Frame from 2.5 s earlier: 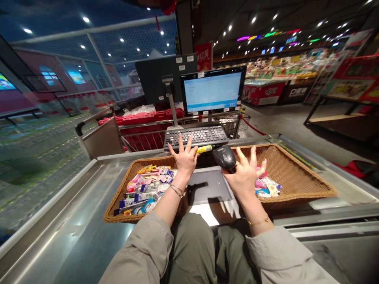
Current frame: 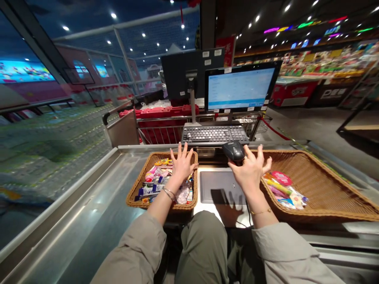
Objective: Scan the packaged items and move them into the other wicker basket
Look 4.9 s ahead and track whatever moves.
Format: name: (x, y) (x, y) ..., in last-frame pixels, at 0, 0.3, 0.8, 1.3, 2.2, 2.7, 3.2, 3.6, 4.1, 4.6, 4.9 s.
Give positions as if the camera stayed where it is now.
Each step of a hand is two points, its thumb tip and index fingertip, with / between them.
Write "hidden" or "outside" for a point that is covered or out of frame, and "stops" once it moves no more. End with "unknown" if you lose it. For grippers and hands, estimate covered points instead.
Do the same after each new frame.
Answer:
black handheld barcode scanner: (234, 151) (227, 154) (224, 155) (225, 155) (226, 156) (226, 157) (226, 158) (227, 158) (227, 158) (226, 159) (222, 160)
orange-yellow snack packet: (163, 163) (165, 162) (167, 162) (169, 162) (178, 159) (181, 166) (185, 170) (184, 170) (184, 170) (184, 160) (191, 155)
left hand: (197, 164)/(193, 149) (178, 162)/(175, 151) (169, 162)/(165, 158) (171, 161)/(169, 160) (174, 155)/(174, 157) (172, 163)/(172, 167) (177, 168)/(178, 168) (177, 171)/(177, 172) (175, 168)/(178, 172) (176, 158)/(176, 162) (182, 155)/(183, 157)
right hand: (231, 159)/(234, 159) (225, 160)/(228, 160) (222, 162)/(226, 161) (223, 162)/(226, 163) (224, 164)/(227, 163) (224, 165)/(228, 163) (225, 165)/(228, 164) (225, 165)/(228, 164) (226, 165)/(229, 165) (225, 166)/(228, 164) (223, 169)/(225, 167)

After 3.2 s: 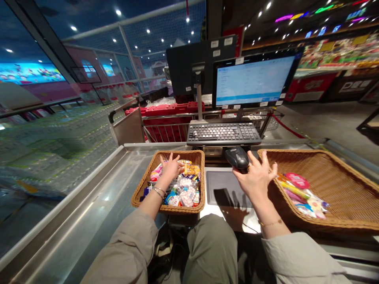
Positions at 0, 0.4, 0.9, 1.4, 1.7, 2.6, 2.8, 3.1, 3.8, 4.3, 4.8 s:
black handheld barcode scanner: (237, 158) (237, 158) (238, 158) (237, 160) (232, 161) (226, 167) (225, 167) (228, 165) (307, 163) outside outside
orange-yellow snack packet: (191, 170) (190, 170) (190, 170) (189, 160) (197, 155) (214, 151) (214, 151) (216, 149) (256, 154) (295, 172) (294, 198)
left hand: (182, 167)/(184, 167) (183, 171)/(183, 171) (180, 168)/(183, 171) (181, 158)/(182, 161) (188, 154)/(189, 156) (203, 150)/(205, 152) (203, 149)/(204, 152) (205, 149)/(206, 151) (246, 150)/(246, 153) (292, 167)/(288, 168) (289, 177)/(289, 159)
right hand: (235, 166)/(239, 165) (235, 166)/(239, 165) (237, 167)/(239, 165) (236, 167)/(238, 164) (234, 170)/(235, 168) (230, 175)/(232, 174) (230, 175)/(232, 174) (232, 174)/(233, 167) (296, 173)/(305, 171) (369, 190)/outside (360, 188)/(378, 185)

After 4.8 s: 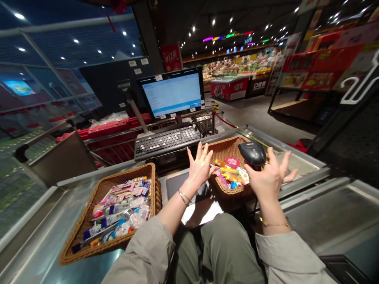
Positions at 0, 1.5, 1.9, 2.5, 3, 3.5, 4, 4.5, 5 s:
black handheld barcode scanner: (252, 153) (175, 165) (174, 166) (173, 167) (175, 167) (175, 167) (175, 167) (175, 168) (176, 170)
slim pink and dark red candy box: hidden (118, 193) (118, 193) (130, 187) (133, 186) (133, 183) (135, 177) (137, 167) (157, 164)
left hand: (216, 166)/(213, 152) (116, 196)/(114, 184) (120, 197)/(121, 187) (129, 192)/(128, 187) (131, 193)/(130, 186) (131, 189)/(129, 186) (133, 183)/(133, 178) (136, 175)/(134, 169) (154, 170)/(153, 164)
right hand: (245, 161)/(253, 156) (173, 173)/(178, 170) (173, 174)/(178, 171) (173, 174)/(178, 172) (174, 174)/(179, 172) (175, 175)/(180, 172) (176, 175)/(179, 173) (177, 176)/(179, 173) (180, 178)/(181, 175)

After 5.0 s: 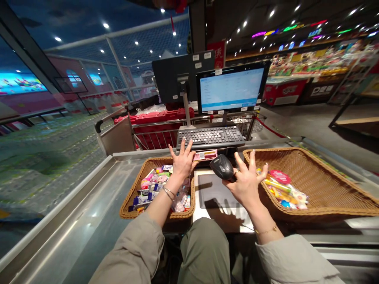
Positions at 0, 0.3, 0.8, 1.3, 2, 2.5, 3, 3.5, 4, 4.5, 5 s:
black handheld barcode scanner: (222, 166) (222, 168) (221, 168) (229, 164) (297, 165) (352, 175) (337, 171) (265, 155) (231, 160) (229, 163) (229, 164)
slim pink and dark red candy box: (205, 155) (210, 154) (210, 155) (213, 154) (249, 157) (283, 164) (284, 181) stops
left hand: (197, 161)/(197, 154) (201, 161)/(201, 154) (203, 160)/(203, 153) (205, 159)/(206, 151) (240, 159)/(243, 151) (274, 167)/(276, 157) (273, 175)/(272, 155) (235, 174)/(226, 150) (197, 173)/(190, 156) (177, 183)/(176, 170) (169, 192)/(174, 183)
right hand: (227, 175)/(227, 172) (227, 177)/(226, 174) (227, 177)/(226, 175) (232, 174)/(233, 168) (291, 174)/(296, 176) (335, 180)/(356, 177) (324, 177)/(338, 174) (260, 163)/(265, 161) (229, 168)/(233, 168) (228, 173)/(230, 169) (228, 173)/(231, 171)

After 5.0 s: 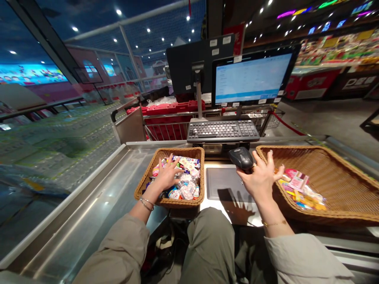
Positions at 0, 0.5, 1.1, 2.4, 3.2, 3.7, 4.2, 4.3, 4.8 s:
small white candy packet: (188, 164) (188, 164) (186, 163) (195, 161) (189, 160) (207, 149) (224, 148) (225, 147) (229, 147)
left hand: (178, 180)/(183, 173) (180, 175)/(182, 169) (183, 166)/(181, 167) (196, 162)/(196, 160) (183, 162)/(183, 160) (199, 153)/(198, 149) (215, 152)/(213, 148) (215, 152)/(214, 148) (218, 152)/(217, 147)

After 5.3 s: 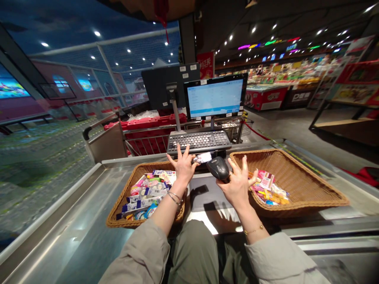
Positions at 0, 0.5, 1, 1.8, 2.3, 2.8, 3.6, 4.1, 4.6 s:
black handheld barcode scanner: (219, 168) (218, 169) (216, 170) (235, 164) (286, 164) (311, 169) (294, 165) (273, 163) (242, 153)
small white candy packet: (203, 158) (202, 157) (201, 157) (213, 157) (240, 162) (262, 166) (250, 177) (250, 177) hidden
left hand: (197, 162)/(196, 158) (195, 162)/(195, 158) (194, 162)/(193, 158) (206, 162)/(204, 158) (232, 165)/(232, 161) (254, 169)/(254, 161) unknown
right hand: (220, 176)/(221, 175) (221, 177)/(221, 175) (219, 179)/(220, 178) (232, 172)/(237, 172) (276, 171)/(292, 161) (299, 175)/(316, 168) (284, 173)/(299, 163) (264, 170)/(282, 159) (236, 163)/(243, 154)

